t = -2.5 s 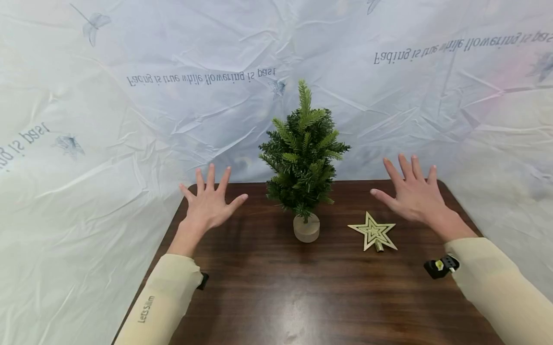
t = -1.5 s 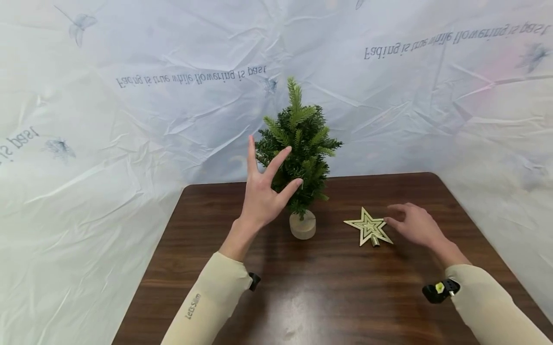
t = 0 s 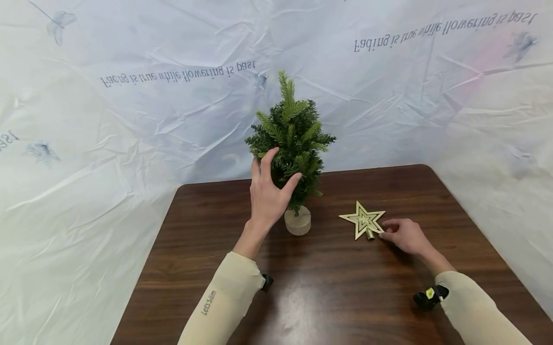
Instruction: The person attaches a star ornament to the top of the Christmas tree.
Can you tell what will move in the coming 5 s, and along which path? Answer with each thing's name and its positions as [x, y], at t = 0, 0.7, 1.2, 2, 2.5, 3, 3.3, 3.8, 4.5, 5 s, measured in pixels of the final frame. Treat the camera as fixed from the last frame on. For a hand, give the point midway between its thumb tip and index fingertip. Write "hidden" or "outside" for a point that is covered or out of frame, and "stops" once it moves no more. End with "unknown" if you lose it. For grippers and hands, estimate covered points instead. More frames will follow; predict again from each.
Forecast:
gold star tree topper: [364, 219] [364, 220] [366, 218] [367, 204] [366, 197] [370, 189] [372, 179] [372, 166] [371, 147] [372, 138]
right hand: [386, 233] [386, 233] [385, 231] [384, 217] [384, 211] [387, 204] [388, 194] [388, 181] [389, 163] [388, 156]

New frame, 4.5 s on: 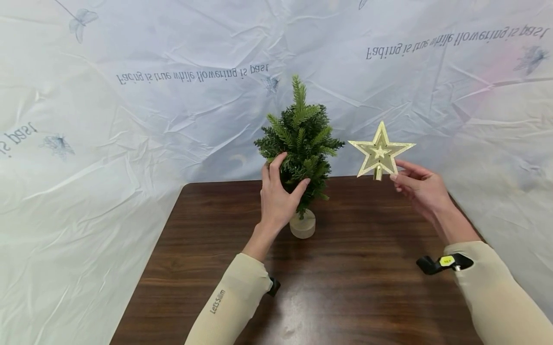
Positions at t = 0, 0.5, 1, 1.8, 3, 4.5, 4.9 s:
gold star tree topper: [380, 152] [381, 144] [380, 136] [380, 124] [369, 95] [343, 63] [330, 51]
right hand: [397, 169] [397, 162] [396, 154] [396, 142] [386, 115] [363, 85] [351, 73]

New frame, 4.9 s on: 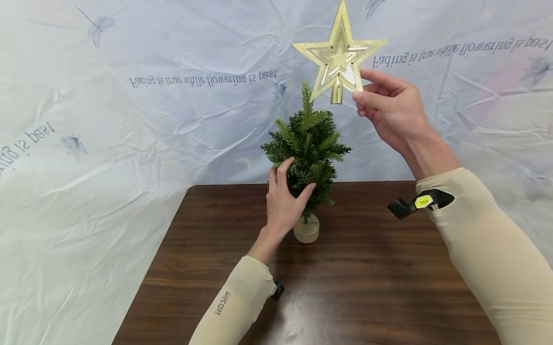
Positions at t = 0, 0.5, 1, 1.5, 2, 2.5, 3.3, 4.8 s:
gold star tree topper: [339, 58] [326, 46] [315, 33] [305, 30] [300, 39] [304, 47] [310, 56] [309, 58]
right hand: [359, 80] [347, 70] [337, 59] [326, 54] [322, 61] [326, 66] [331, 74] [330, 79]

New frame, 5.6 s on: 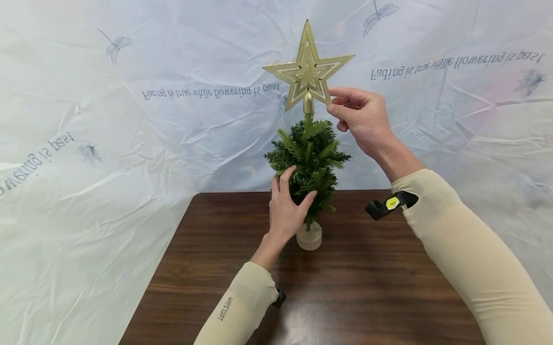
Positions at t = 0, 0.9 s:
right hand: [328, 96] [360, 120]

